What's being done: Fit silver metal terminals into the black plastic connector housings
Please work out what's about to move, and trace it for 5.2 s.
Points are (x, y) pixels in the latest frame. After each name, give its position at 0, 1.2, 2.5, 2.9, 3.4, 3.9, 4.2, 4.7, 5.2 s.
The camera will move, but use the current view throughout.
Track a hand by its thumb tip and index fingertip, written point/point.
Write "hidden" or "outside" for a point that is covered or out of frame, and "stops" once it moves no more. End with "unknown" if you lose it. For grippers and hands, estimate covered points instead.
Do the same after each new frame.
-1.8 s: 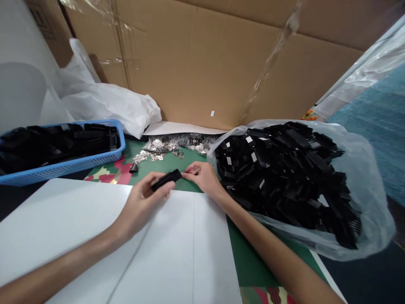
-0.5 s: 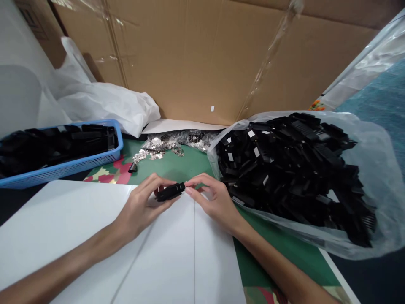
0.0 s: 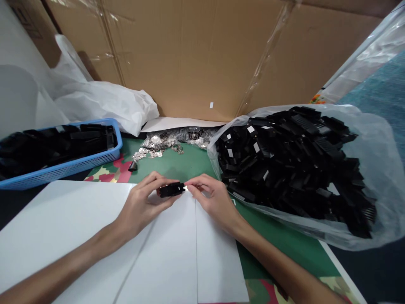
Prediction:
black plastic connector housing: (171, 190) (172, 198) (178, 207) (176, 201) (174, 204) (174, 204) (171, 197) (168, 182) (168, 185)
left hand: (177, 194)/(180, 182) (169, 200)/(180, 186) (166, 208)/(183, 193) (170, 205)/(182, 190) (166, 208)/(180, 193) (163, 208)/(179, 190) (167, 202)/(177, 184) (173, 183)/(170, 185) (173, 183)/(170, 190)
right hand: (188, 186)/(184, 188) (188, 190)/(180, 195) (190, 198)/(193, 202) (185, 193)/(188, 199) (184, 194)/(188, 200) (181, 197)/(188, 202) (189, 187)/(184, 191) (183, 190)/(179, 177) (185, 194)/(180, 186)

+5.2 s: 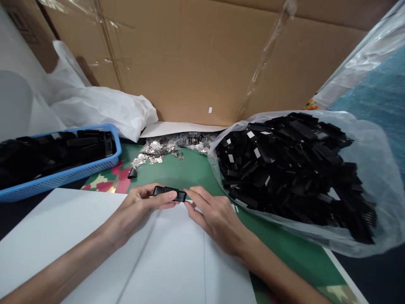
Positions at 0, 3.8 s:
right hand: (188, 203)/(182, 194) (288, 192)/(288, 194)

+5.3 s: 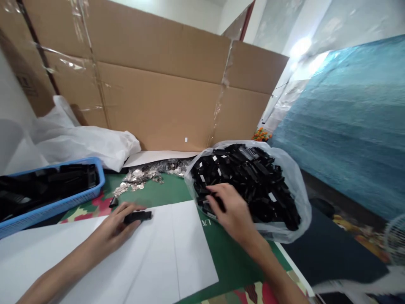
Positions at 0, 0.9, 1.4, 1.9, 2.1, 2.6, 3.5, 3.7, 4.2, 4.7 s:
translucent plastic bag of black housings: (248, 190) (246, 187) (248, 187) (248, 190) (248, 189) (251, 188) (256, 180) (259, 179) (272, 174) (279, 171)
left hand: (140, 219)/(146, 209) (189, 173)/(186, 170) (187, 180)/(184, 176) unknown
right hand: (214, 196)/(211, 190) (319, 215)/(319, 216) (283, 235)/(279, 224) (288, 243)/(281, 235) (293, 245)/(287, 241) (302, 242)/(298, 241) (326, 206)/(321, 210) (342, 194)/(337, 201) (366, 165)/(362, 176) (396, 150)/(385, 161)

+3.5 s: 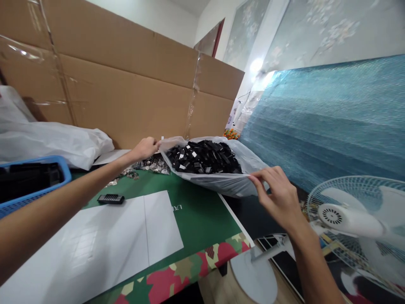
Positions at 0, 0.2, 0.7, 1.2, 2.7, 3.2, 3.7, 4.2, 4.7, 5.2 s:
translucent plastic bag of black housings: (212, 165) (214, 164) (222, 160) (226, 157) (231, 179) (225, 186) (214, 188) (212, 194) (202, 197) (204, 197)
left hand: (162, 149)/(159, 147) (164, 142)/(159, 141) (168, 126)/(163, 128) (174, 120)/(169, 119) (166, 132)/(159, 141) (157, 154)/(141, 170) (137, 179)/(136, 191) (142, 179)/(137, 192) (148, 175)/(139, 186) (153, 173)/(140, 187)
right hand: (251, 177)/(250, 181) (257, 167)/(257, 173) (268, 148)/(267, 155) (279, 138)/(276, 145) (307, 168)/(305, 170) (311, 204)/(308, 204) (293, 222)/(291, 222) (241, 172)/(246, 172) (238, 171)/(241, 167) (235, 160)/(237, 155)

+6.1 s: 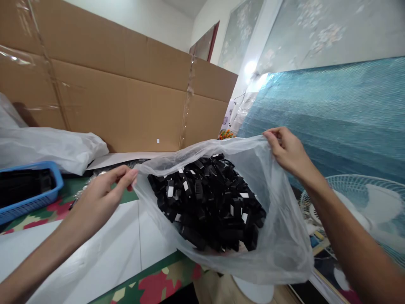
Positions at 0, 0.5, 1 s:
translucent plastic bag of black housings: (218, 207) (228, 200) (229, 197)
left hand: (140, 171)/(128, 188) (150, 139)/(144, 155) (168, 115)/(168, 133)
right hand: (266, 134)/(262, 137) (277, 134)/(274, 134) (173, 286)/(158, 267)

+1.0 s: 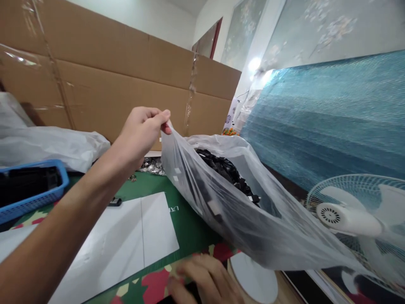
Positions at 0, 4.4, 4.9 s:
translucent plastic bag of black housings: (231, 196) hidden (213, 195)
right hand: (174, 285)/(160, 265) (301, 185)/(294, 185) (258, 181)/(259, 181)

